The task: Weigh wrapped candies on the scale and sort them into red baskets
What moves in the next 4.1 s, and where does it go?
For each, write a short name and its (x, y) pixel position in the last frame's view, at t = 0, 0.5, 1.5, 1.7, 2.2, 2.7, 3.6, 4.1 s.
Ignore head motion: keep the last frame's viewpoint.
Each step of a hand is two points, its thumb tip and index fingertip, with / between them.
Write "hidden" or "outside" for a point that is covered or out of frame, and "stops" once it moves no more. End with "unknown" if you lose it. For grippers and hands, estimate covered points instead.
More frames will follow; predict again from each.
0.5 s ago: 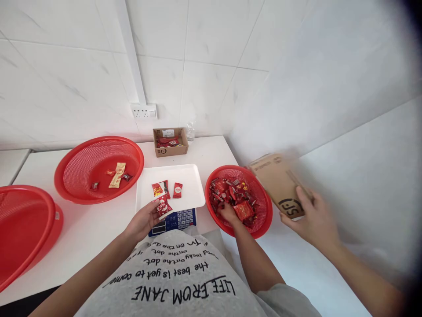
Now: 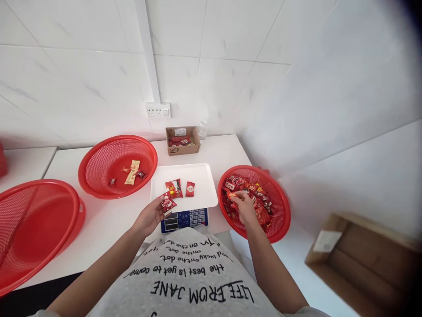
red and white patterned candy packet: (167, 203) (161, 208) (175, 203) (175, 206) (178, 210) (178, 212) (178, 214) (175, 214)
small orange-red candy: (231, 195) (187, 203) stops
red candy with pale print: (240, 195) (192, 188) (186, 182) stops
red candy with white label: hidden hidden hidden hidden hidden hidden (233, 201) (225, 195)
left hand: (164, 197)/(168, 196) (158, 202)/(163, 200) (178, 207)/(176, 200) (180, 209)/(178, 202) (180, 203)/(181, 201) (181, 205)/(182, 204) (181, 207)/(182, 207) (180, 206)/(180, 207)
right hand: (228, 194)/(228, 190) (192, 192)/(188, 181) (215, 209)/(212, 201) (225, 211)/(225, 206) (236, 210)/(239, 200) (231, 200)/(237, 190) (232, 202)/(233, 201) (228, 196)/(226, 195)

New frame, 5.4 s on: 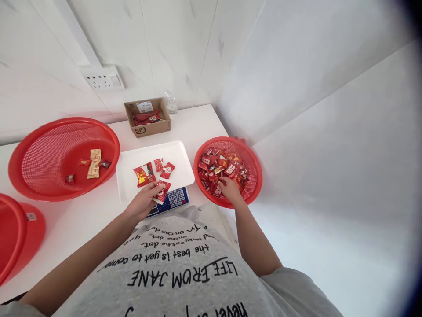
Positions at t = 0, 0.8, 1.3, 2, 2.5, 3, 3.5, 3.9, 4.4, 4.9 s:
red and white patterned candy packet: (160, 194) (172, 195) (169, 200) (159, 211) (144, 210) (137, 194) (138, 186) (139, 182) (145, 202) (208, 179)
red candy with round white logo: hidden hidden (227, 181) (168, 197) (151, 198) (149, 189) (155, 181) stops
left hand: (165, 185)/(165, 184) (178, 186)/(177, 186) (176, 191)/(175, 190) (160, 212)/(167, 206) (149, 206)/(149, 212) (142, 195)/(143, 191) (142, 188)/(141, 176) (143, 187)/(145, 174) (149, 206)/(150, 195) (133, 198)/(135, 189)
right hand: (219, 182)/(217, 179) (222, 174)/(222, 162) (227, 177)/(228, 169) (165, 202)/(167, 189) (152, 202)/(154, 190) (154, 204)/(149, 193) (155, 193)/(151, 184) (168, 185)/(161, 179) (162, 197)/(161, 188) (213, 184)/(208, 181)

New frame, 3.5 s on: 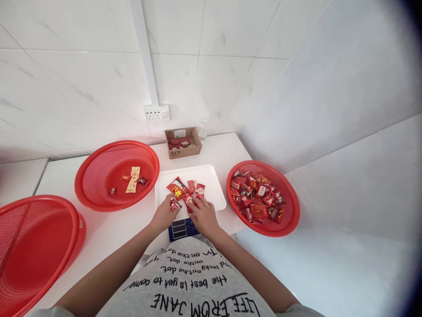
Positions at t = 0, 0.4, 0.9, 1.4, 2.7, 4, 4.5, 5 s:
red mesh basket: (32, 252) (32, 252) (32, 252) (32, 252) hidden (114, 176) stops
red and white patterned candy packet: (175, 204) (176, 201) (186, 222) (246, 206) hidden hidden hidden hidden
red candy with round white logo: (189, 202) (191, 203) (192, 201) (192, 201) (192, 201) (192, 201) (163, 192) (138, 185)
left hand: (180, 207)/(177, 195) (180, 206)/(181, 193) (190, 227)/(189, 216) (173, 217)/(173, 207) unknown
right hand: (190, 214)/(186, 203) (202, 207)/(194, 200) (200, 219)/(197, 210) (253, 211)/(244, 208) (247, 226)/(246, 216) stops

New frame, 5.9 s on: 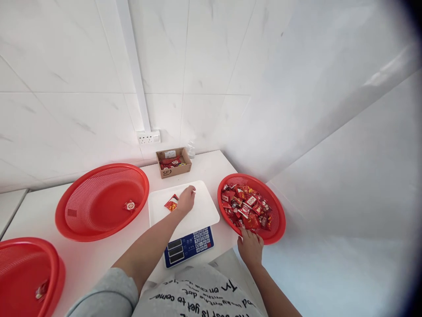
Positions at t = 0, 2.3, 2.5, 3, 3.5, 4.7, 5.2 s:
red candy with white lettering: hidden hidden hidden hidden hidden (202, 228) (192, 212)
left hand: (192, 193)/(195, 191) (159, 215)/(163, 210) (165, 215)/(168, 212) (169, 214)/(171, 211) (176, 215)/(177, 212) (185, 226)/(182, 221) (185, 227)/(186, 214)

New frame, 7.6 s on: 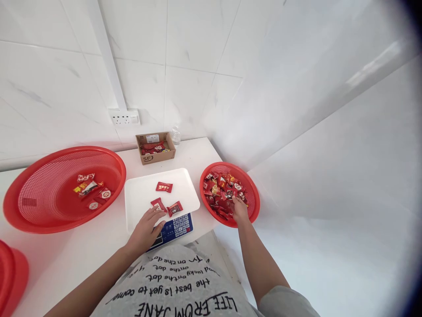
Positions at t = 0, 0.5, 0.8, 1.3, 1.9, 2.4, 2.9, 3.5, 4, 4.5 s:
white snack packet with red characters: hidden (186, 218) (161, 223) (142, 212) (146, 199) (147, 198) (146, 196) stops
small red and black candy: hidden (197, 223) (194, 218) (219, 209) (216, 210) stops
left hand: (163, 223)/(166, 215) (176, 220)/(180, 212) (163, 217)/(161, 212) (147, 211)/(142, 194) (172, 202)/(168, 188) (176, 198)/(173, 184) (168, 207)/(164, 191) (173, 206)/(170, 190) (172, 199)/(169, 187) (171, 205)/(170, 187)
right hand: (232, 194)/(233, 197) (201, 217)/(199, 216) (201, 215)/(200, 216) (222, 209)/(222, 210) (220, 209)/(221, 211) stops

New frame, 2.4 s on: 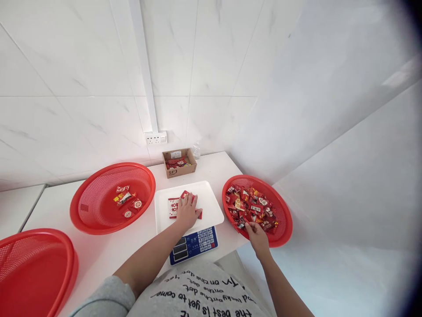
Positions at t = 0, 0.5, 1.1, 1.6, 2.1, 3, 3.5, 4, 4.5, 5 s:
red candy with white lettering: (187, 195) (189, 197) (192, 197) (195, 198) (195, 203) stops
white snack packet with red characters: (174, 208) (173, 206) (173, 206) (174, 204) (175, 203) (177, 201) stops
left hand: (201, 209)/(197, 196) (193, 217)/(189, 201) (198, 217)/(194, 201) (197, 210)/(193, 198) (196, 216)/(194, 199) (196, 211)/(197, 197) (199, 217)/(203, 205) (204, 217)/(201, 203) (205, 228)/(201, 216) (200, 218)/(199, 202)

